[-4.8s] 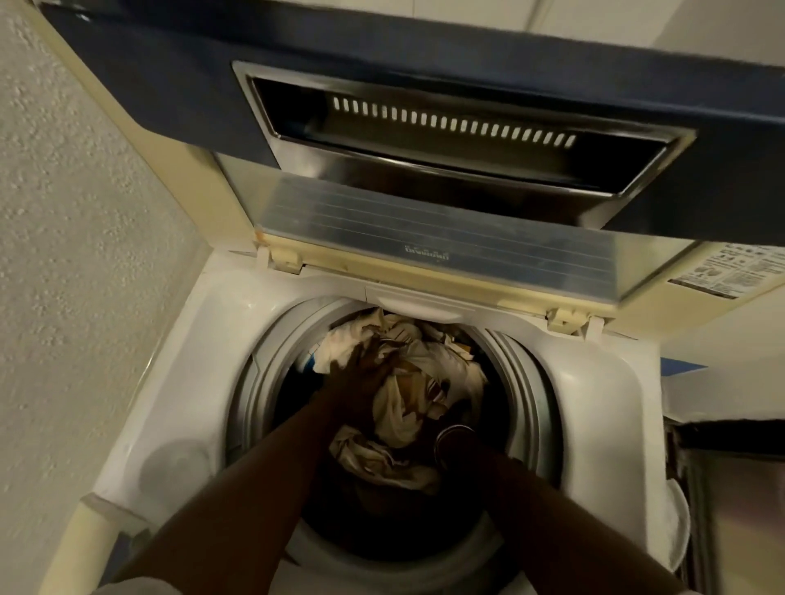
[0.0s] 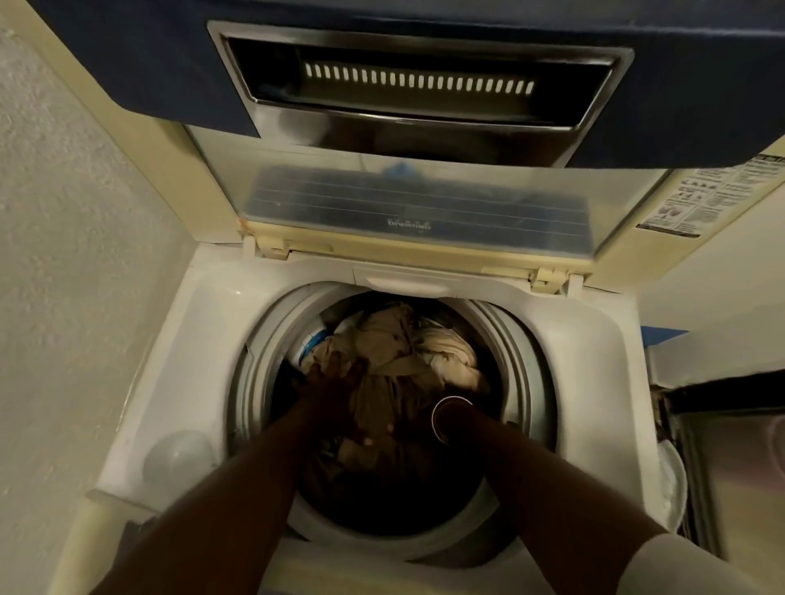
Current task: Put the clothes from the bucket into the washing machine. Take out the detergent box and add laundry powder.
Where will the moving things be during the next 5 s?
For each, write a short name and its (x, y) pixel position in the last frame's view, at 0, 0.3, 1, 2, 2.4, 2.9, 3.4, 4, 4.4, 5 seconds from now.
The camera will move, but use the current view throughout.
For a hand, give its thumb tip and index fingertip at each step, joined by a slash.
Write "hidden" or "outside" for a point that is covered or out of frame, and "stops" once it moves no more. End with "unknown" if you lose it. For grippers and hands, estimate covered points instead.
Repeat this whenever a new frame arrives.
bundle of beige and brown clothes: hidden (381, 382) (386, 428) (377, 437) stops
white detergent drawer: (405, 285) (405, 285) (405, 285) (405, 285) (405, 285) (405, 285) (405, 285) (404, 281) (406, 296) (397, 314)

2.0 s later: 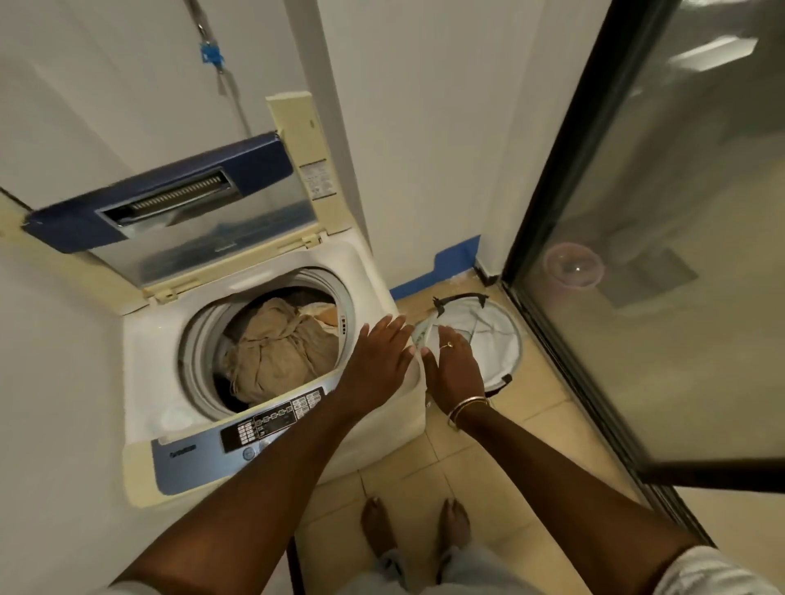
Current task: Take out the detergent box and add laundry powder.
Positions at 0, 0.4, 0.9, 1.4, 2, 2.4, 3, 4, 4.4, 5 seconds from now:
white detergent drawer: (245, 282) (245, 282) (245, 282) (245, 282) (247, 278) (250, 284) (245, 291) (128, 271) outside outside
left hand: (409, 348)/(409, 328) (342, 329)/(334, 314) (219, 316)/(220, 310) (226, 298)/(239, 301) (225, 285)/(241, 286) (229, 303)/(238, 297) (218, 313)/(230, 310) (89, 314)/(95, 303) outside outside
right hand: (425, 347)/(441, 328) (365, 323)/(376, 297) (247, 299)/(261, 303) (273, 288)/(272, 297) (270, 271)/(259, 275) (275, 292)/(275, 286) (275, 301)/(276, 288) (181, 257)/(161, 251) outside outside

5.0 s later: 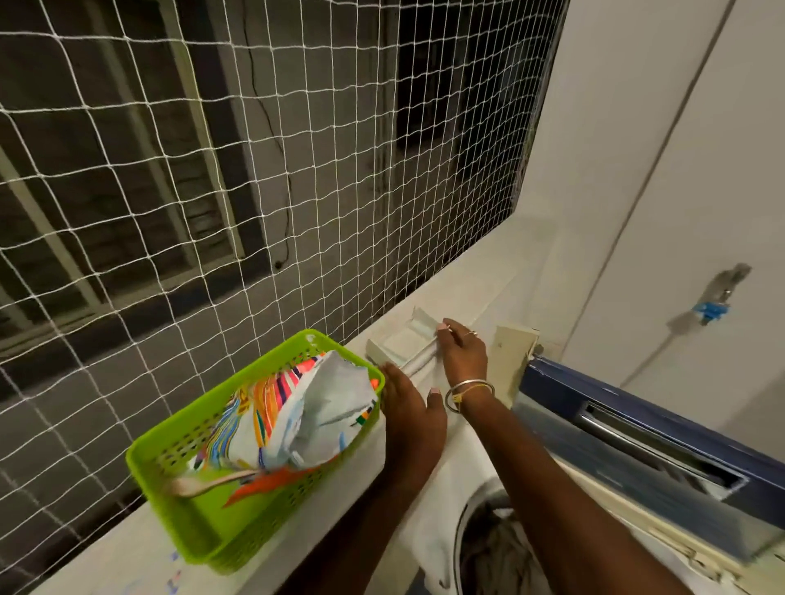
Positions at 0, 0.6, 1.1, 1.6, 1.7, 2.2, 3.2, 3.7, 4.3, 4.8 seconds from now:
left hand: (432, 387)/(384, 363) (428, 386)/(383, 366) (465, 337)/(449, 308) (301, 290)/(319, 288) (300, 295)/(320, 295) (354, 313)/(374, 325) (321, 301)/(346, 313) (330, 302)/(354, 314) (332, 303)/(353, 315) (365, 290)/(377, 297)
right hand: (441, 327)/(440, 324) (444, 331)/(446, 327) (465, 352)/(460, 344) (335, 389)/(336, 382) (324, 391)/(329, 380) (326, 405)/(337, 394) (340, 420)/(338, 419) (318, 401)/(322, 405) (313, 385)/(318, 398) (365, 374)/(352, 389)

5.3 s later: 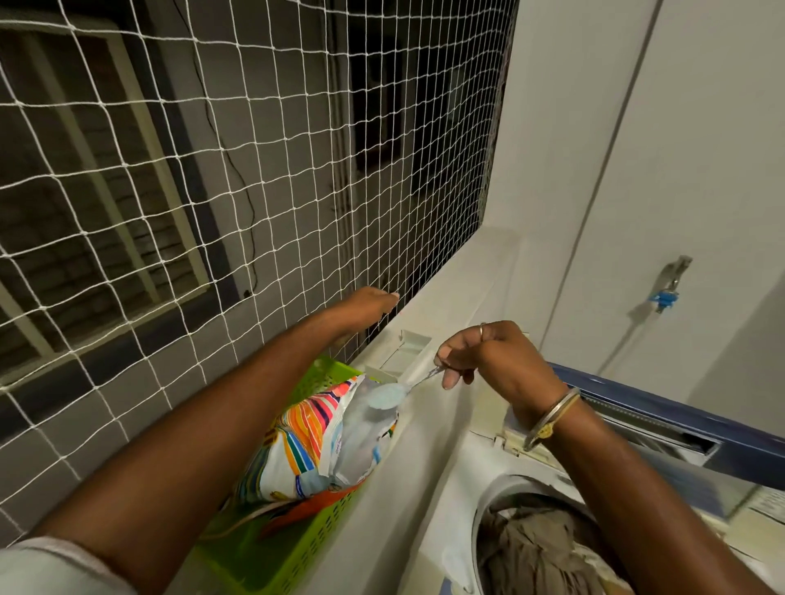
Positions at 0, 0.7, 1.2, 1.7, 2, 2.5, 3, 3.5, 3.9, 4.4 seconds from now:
metal spoon: (405, 386) (426, 338) (414, 350) (420, 344) (425, 337) (436, 339) (376, 409) hidden hidden hidden
left hand: (400, 296)/(397, 307) (405, 310)/(402, 326) (403, 323)/(395, 334) (402, 312)/(398, 330) (396, 309)/(393, 329) (379, 313)/(392, 338) (372, 320)/(384, 350) (373, 317)/(386, 343) (380, 314)/(392, 341) (381, 312)/(388, 337)
right hand: (450, 356)/(439, 362) (457, 327)/(449, 329) (449, 339)/(434, 339) (445, 322)/(433, 326) (457, 321)/(438, 325) (464, 315)/(457, 318) (383, 390)/(379, 405) (350, 405)/(349, 414) (351, 412)/(356, 427) (359, 424)/(349, 435)

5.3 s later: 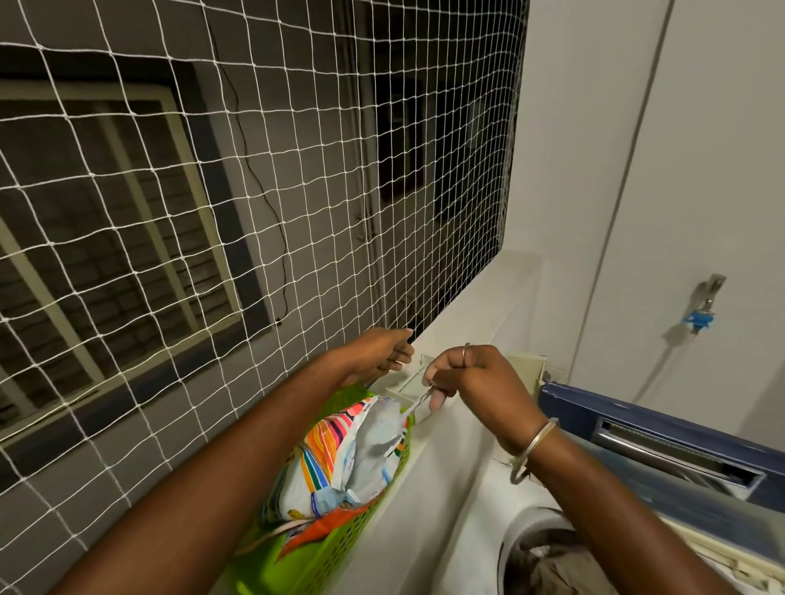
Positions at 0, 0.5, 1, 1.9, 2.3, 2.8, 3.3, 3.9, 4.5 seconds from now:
white detergent drawer: (415, 378) (415, 378) (415, 378) (415, 378) (415, 378) (415, 378) (437, 389) (434, 363) (453, 381)
metal spoon: (411, 409) (447, 352) (441, 362) (450, 349) (440, 392) (392, 444) hidden hidden hidden
left hand: (410, 331)/(416, 356) (418, 330)/(418, 349) (407, 354)/(402, 363) (407, 341)/(410, 357) (409, 336)/(414, 351) (406, 334)/(410, 348) (458, 308)/(454, 317) (424, 368)/(387, 367) (430, 396)/(410, 385)
right hand: (439, 376)/(427, 383) (482, 323)/(471, 330) (468, 350)/(460, 355) (476, 329)/(469, 334) (473, 358)/(465, 362) (398, 394)/(395, 404) (460, 368)/(455, 375) (450, 357)/(451, 353) (485, 374)/(480, 375)

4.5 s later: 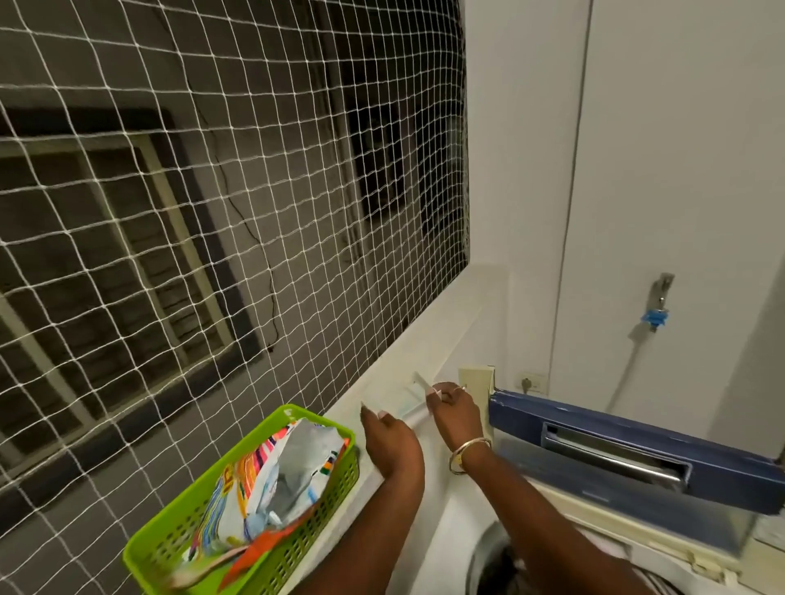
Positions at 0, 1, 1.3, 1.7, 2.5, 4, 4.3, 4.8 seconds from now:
white detergent drawer: (405, 397) (571, 552) (586, 563) (588, 558) stops
left hand: (378, 414)/(362, 405) (533, 537)/(533, 515) (551, 547)/(546, 531) (555, 545)/(548, 530) (556, 544)/(550, 528) (557, 528)/(558, 529) (555, 527)/(553, 524) (554, 532)/(559, 539)
right hand: (431, 388)/(429, 390) (606, 583)/(604, 577) outside/(623, 593) (628, 580)/(624, 575) (631, 577)/(625, 574) (629, 561)/(622, 574) stops

